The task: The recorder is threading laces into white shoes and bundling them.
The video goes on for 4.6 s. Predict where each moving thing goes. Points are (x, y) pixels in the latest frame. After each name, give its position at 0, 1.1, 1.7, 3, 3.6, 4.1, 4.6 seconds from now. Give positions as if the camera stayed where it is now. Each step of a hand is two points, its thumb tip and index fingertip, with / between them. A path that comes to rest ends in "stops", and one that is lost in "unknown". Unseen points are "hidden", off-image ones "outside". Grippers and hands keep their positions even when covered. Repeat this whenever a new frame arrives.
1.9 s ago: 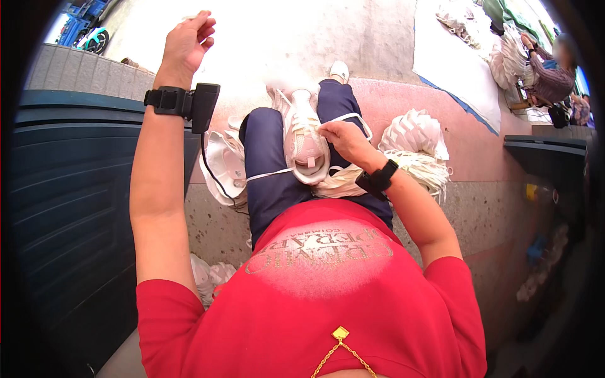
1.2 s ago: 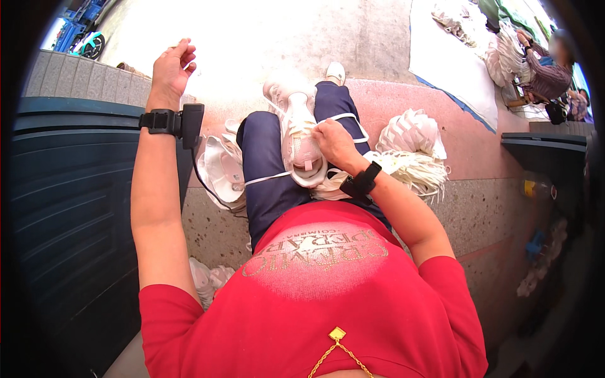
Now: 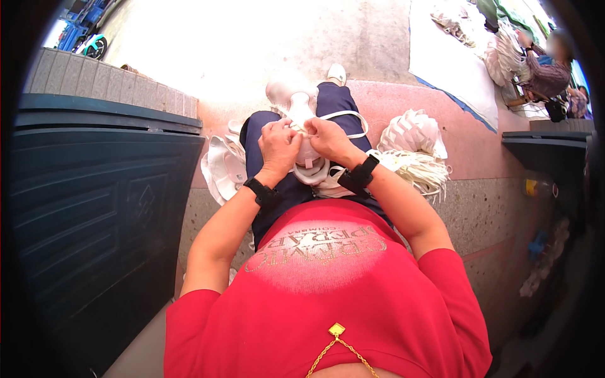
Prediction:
white shoelace: (302, 128) (282, 139) (312, 133) (308, 132) (307, 130) (328, 126) (307, 121)
left hand: (294, 134)/(291, 134) (172, 130)/(173, 129) (286, 143)/(284, 143) (296, 148)/(284, 147) (289, 137)/(286, 135) (328, 124)/(330, 103) (311, 97)/(305, 86)
right hand: (313, 131)/(309, 125) (311, 129)/(304, 128) (418, 131)/(420, 134) (332, 135)/(335, 138) (328, 138)/(330, 138) (326, 143)/(328, 139) (324, 141)/(324, 141)

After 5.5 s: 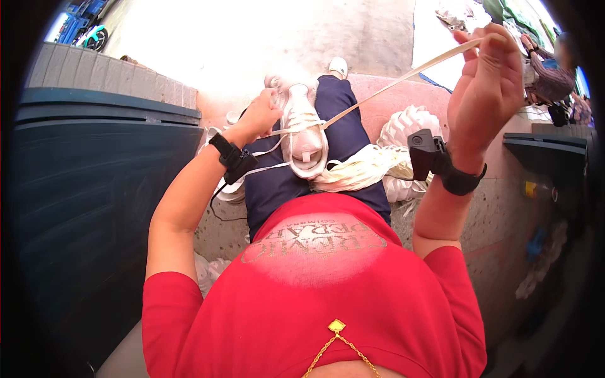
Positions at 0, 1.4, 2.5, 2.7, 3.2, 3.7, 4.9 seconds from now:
white shoelace: (321, 124) (287, 129) (303, 125) (304, 126) (301, 126) (298, 126) (302, 122)
left hand: (284, 115)/(276, 94) (279, 125)/(282, 116) (276, 137)/(279, 136) (279, 144)/(281, 142) (280, 146)/(281, 148) (282, 139)/(281, 140) (290, 147)/(292, 139)
right hand: (493, 42)/(487, 28) (391, 38)/(364, 47) (335, 137)/(336, 139) (335, 138)/(337, 139) (326, 139)/(328, 136) (326, 140)/(325, 135) (331, 137)/(330, 133)

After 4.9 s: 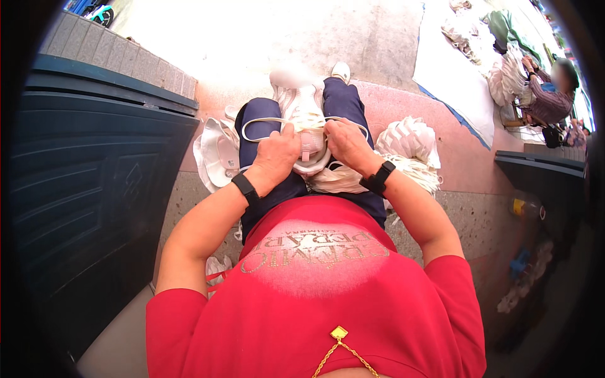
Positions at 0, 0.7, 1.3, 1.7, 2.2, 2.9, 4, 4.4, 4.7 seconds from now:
white shoe upper: (216, 154) (216, 154) (223, 154) (223, 149) (207, 149) (223, 120) (312, 125) (306, 134) (303, 131)
white shoelace: hidden hidden (338, 166) (340, 144) hidden hidden (348, 148) (364, 150) (353, 155)
left hand: (290, 146)/(293, 137) (313, 106)/(310, 107) (212, 138)/(205, 134) (216, 148)/(203, 139) (189, 147)/(184, 149) (233, 90)/(227, 99) (297, 165)/(303, 153) (295, 185)/(300, 175) (304, 177)/(304, 171)
right hand: (331, 139)/(331, 135) (317, 99)/(320, 100) (338, 159)/(343, 153) (357, 131)/(354, 134) (330, 104)/(330, 101) (240, 125)/(241, 119) (357, 107)/(349, 114) (328, 139)/(310, 145) (335, 141)/(338, 148)

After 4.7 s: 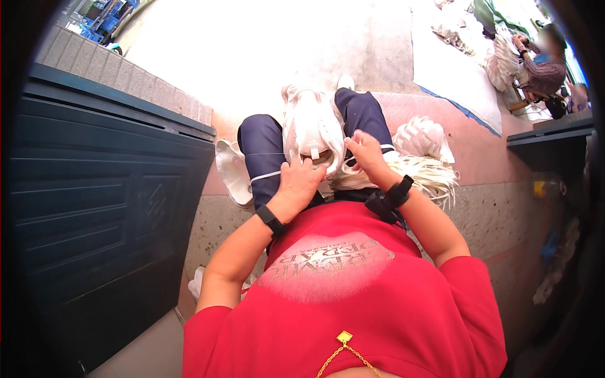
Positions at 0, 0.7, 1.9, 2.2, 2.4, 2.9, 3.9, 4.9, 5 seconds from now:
white shoelace: (364, 151) (352, 142) (328, 131) (340, 139) (338, 146) (338, 149) (292, 114) (311, 115) (312, 117)
left hand: (321, 177)/(320, 172) (321, 176)/(324, 169) (309, 126)/(307, 125) (309, 120)/(304, 118) (309, 120)/(305, 120) (309, 120)/(305, 120) (196, 113)/(195, 117) (265, 126)/(267, 125) (289, 129)/(291, 131)
right hand: (345, 140)/(349, 147) (345, 101)/(339, 104) (329, 110)/(324, 115) (328, 103)/(327, 105) (323, 113)/(323, 115) (320, 115)/(320, 116) (333, 121)/(333, 110) (395, 83)/(390, 83) (354, 113)/(352, 114)

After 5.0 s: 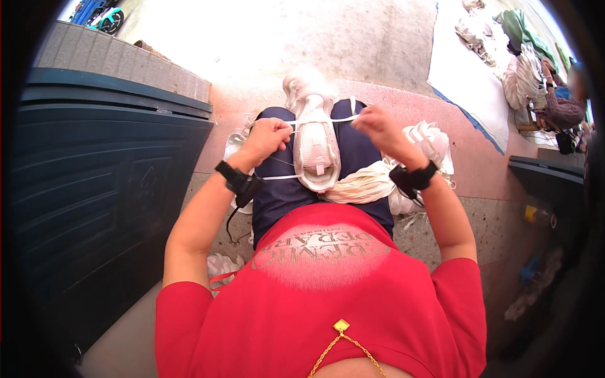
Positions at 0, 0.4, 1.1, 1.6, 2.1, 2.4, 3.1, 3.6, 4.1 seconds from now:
white shoelace: (316, 121) (315, 119) (315, 121) (315, 123) (313, 125) (313, 124) (303, 121) (311, 125) (319, 114)
left hand: (290, 130)/(292, 131) (294, 124)/(292, 125) (298, 122)/(296, 124) (305, 132)/(297, 128) (301, 131)/(301, 129) (302, 131)/(302, 128) (301, 128)/(302, 127) (307, 138)/(306, 129) (319, 123)/(315, 121)
right hand: (363, 124)/(359, 124) (337, 121)/(334, 123) (331, 118)/(333, 119) (332, 127)/(336, 126) (332, 128)/(329, 126) (331, 132)/(328, 129) (307, 131)/(313, 129) (321, 146)/(326, 145) (324, 117)/(321, 115)

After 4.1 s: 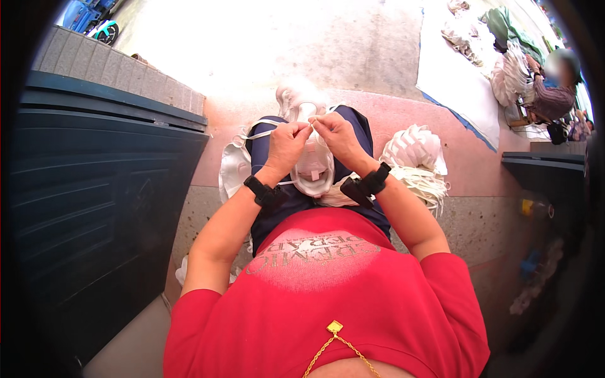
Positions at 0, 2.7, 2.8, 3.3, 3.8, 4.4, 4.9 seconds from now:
white shoelace: (310, 121) (318, 93) (313, 86) (308, 130) stops
left hand: (311, 129)/(307, 128) (321, 106)/(325, 100) (317, 86)/(323, 88) (127, 152)/(127, 158) (288, 130)/(289, 135) (286, 135)/(284, 137) (294, 136)/(287, 137)

